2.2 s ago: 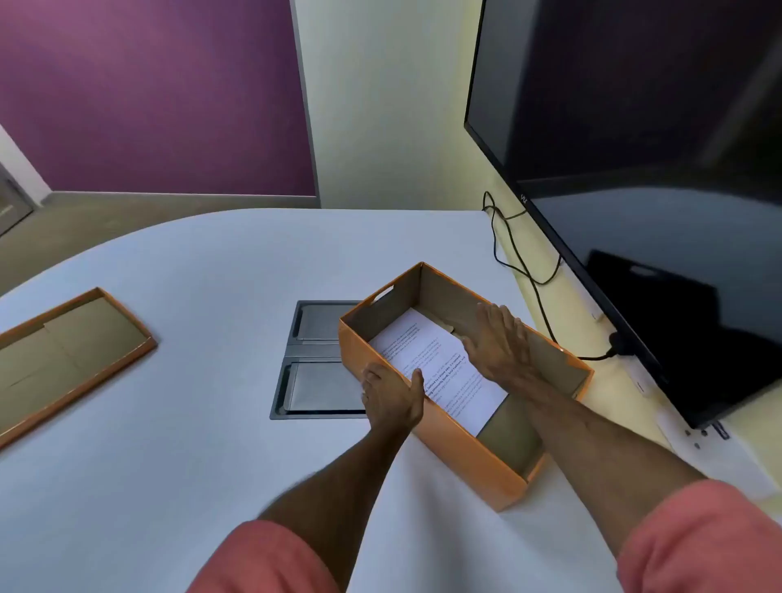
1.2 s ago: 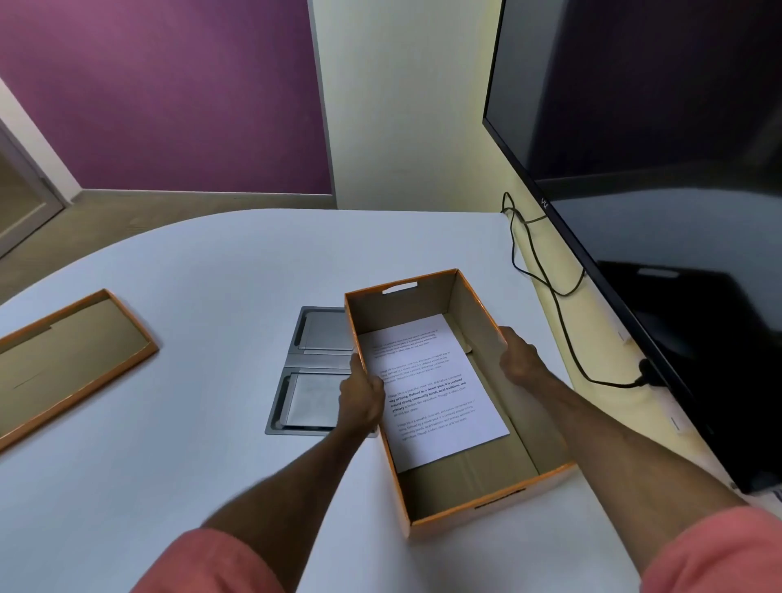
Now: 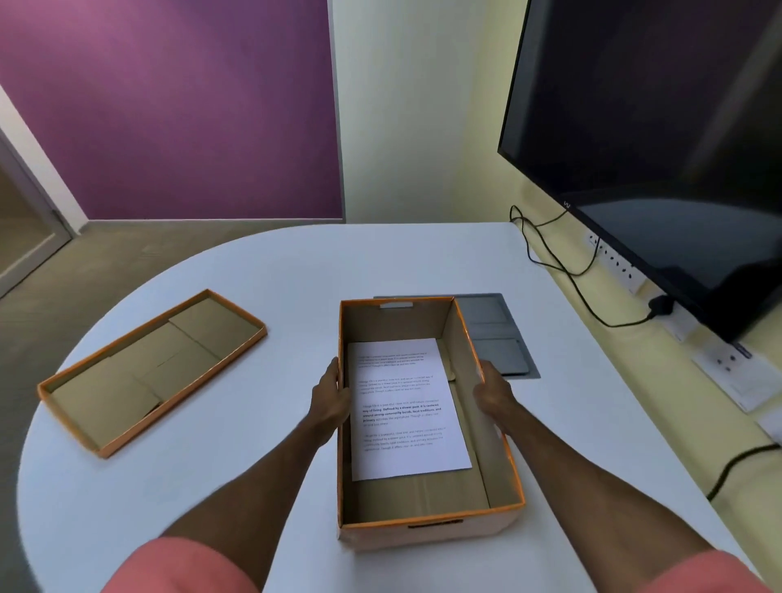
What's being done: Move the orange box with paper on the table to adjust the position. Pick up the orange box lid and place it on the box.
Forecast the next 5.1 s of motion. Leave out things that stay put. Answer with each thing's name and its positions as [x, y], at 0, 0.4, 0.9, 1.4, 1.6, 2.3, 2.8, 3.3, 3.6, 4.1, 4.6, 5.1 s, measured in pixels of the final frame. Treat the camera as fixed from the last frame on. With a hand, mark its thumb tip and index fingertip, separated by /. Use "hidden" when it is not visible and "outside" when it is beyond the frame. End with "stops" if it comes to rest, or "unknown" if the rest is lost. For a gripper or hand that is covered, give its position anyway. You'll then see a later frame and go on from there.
orange cardboard box with paper: [423, 419] [426, 444] [427, 456] [433, 390] stops
orange box lid: [153, 369] [153, 369] [153, 369] [153, 369] [153, 369] [153, 369] [153, 369] [184, 374] [189, 377] [205, 381] [219, 385] [225, 387]
left hand: [363, 372]/[350, 357] [351, 417]/[343, 394] [369, 429]/[348, 404] [362, 405]/[338, 377] [339, 399]/[324, 364] [198, 378]/[175, 355] [108, 370]/[95, 351] [123, 380]/[115, 364] [138, 392]/[128, 374] [173, 401]/[153, 384] [145, 367]/[134, 354] [143, 377]/[133, 370]
right hand: [486, 391]/[480, 364] [485, 422]/[483, 395] [492, 433]/[491, 410] [445, 395]/[465, 366] [411, 381]/[430, 353] [255, 359]/[281, 323] [156, 354]/[188, 327] [145, 375]/[176, 352] [159, 394]/[187, 366] [199, 395]/[212, 363] [213, 376]/[231, 346] [241, 379]/[254, 368]

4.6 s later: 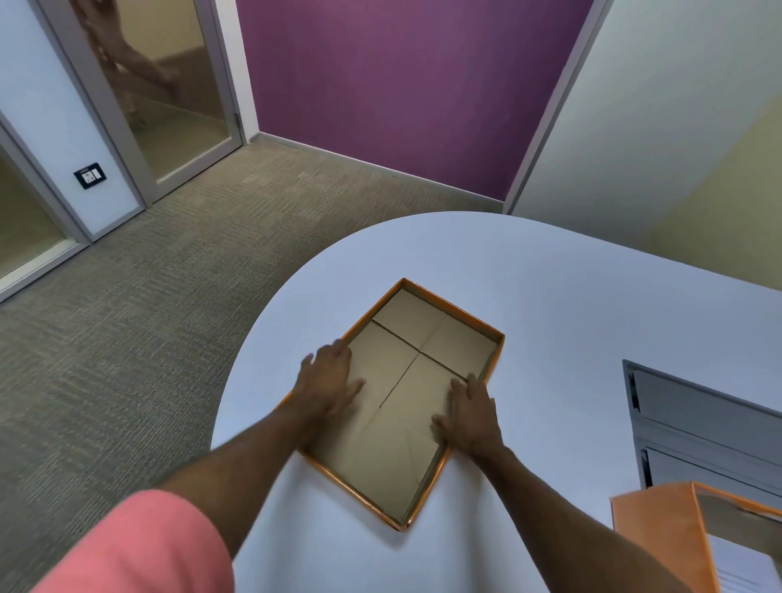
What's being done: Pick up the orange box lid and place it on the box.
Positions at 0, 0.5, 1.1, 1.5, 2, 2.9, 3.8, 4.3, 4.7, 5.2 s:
orange box lid: [397, 394] [399, 395] [439, 373] [592, 399] outside outside outside outside outside outside
left hand: [364, 375]/[347, 346] [350, 379]/[336, 361] [357, 360]/[360, 340] [520, 396]/[519, 371] outside outside outside/[768, 439] outside outside outside/[774, 592]
right hand: [433, 414]/[455, 377] [460, 428]/[474, 415] [522, 396]/[527, 385] [731, 443]/[724, 416] outside outside outside outside outside outside

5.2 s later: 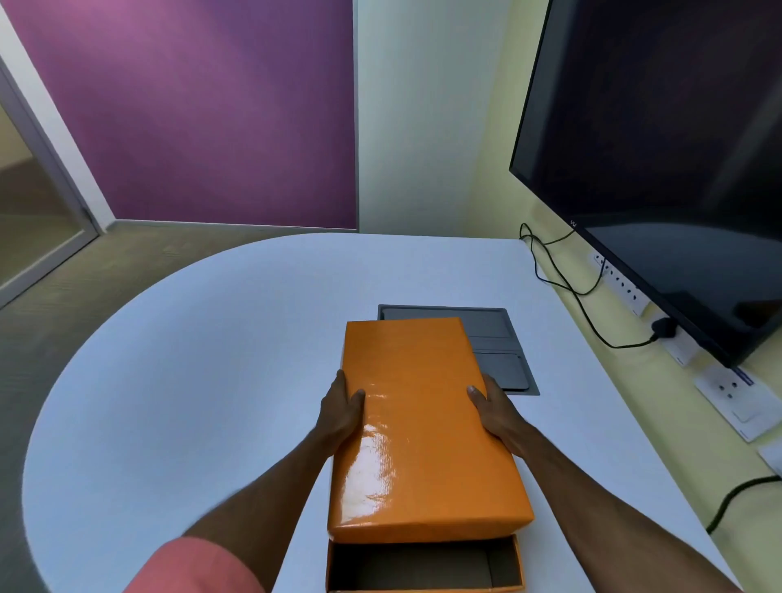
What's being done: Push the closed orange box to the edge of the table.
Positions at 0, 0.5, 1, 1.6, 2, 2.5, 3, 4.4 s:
orange box lid: [420, 425] [421, 435] [423, 459] [422, 462] stops
left hand: [368, 384]/[352, 370] [368, 392]/[347, 376] [372, 418]/[349, 400] [377, 453]/[339, 433] [373, 476]/[334, 447] [375, 478]/[333, 447] [396, 415]/[359, 370] [381, 444]/[355, 406]
right hand: [469, 383]/[473, 373] [472, 396]/[478, 384] [477, 421]/[481, 410] [472, 469]/[512, 450] [468, 479]/[500, 458] [467, 481]/[503, 459] [435, 410]/[468, 379] [445, 446]/[480, 407]

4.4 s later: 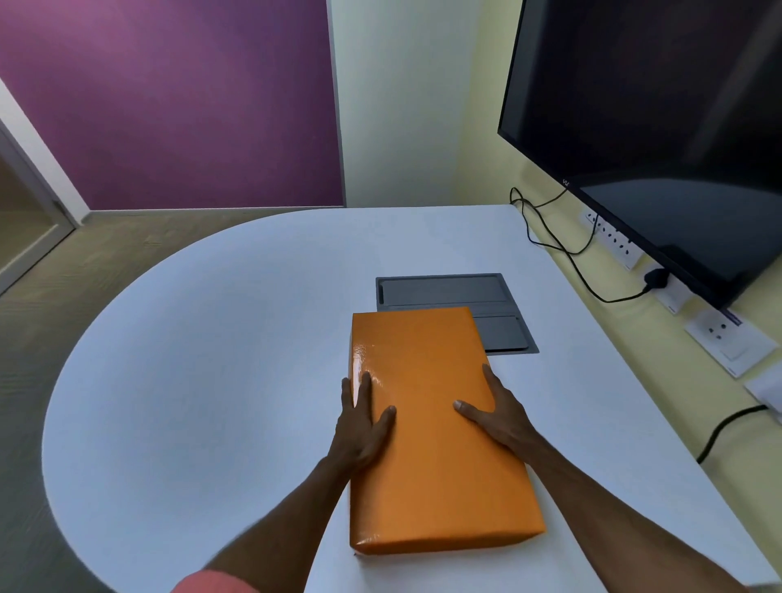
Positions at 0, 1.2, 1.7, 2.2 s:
orange cardboard box with paper: hidden [579, 521] [680, 560] [710, 575]
orange box lid: [434, 424] [573, 396] [657, 430] [682, 442]
left hand: [394, 406]/[365, 373] [536, 375]/[494, 343] [623, 409]/[570, 374] [646, 424]/[594, 387]
right hand: [456, 403]/[486, 366] [600, 377]/[623, 342] [685, 409]/[704, 373] [713, 422]/[725, 383]

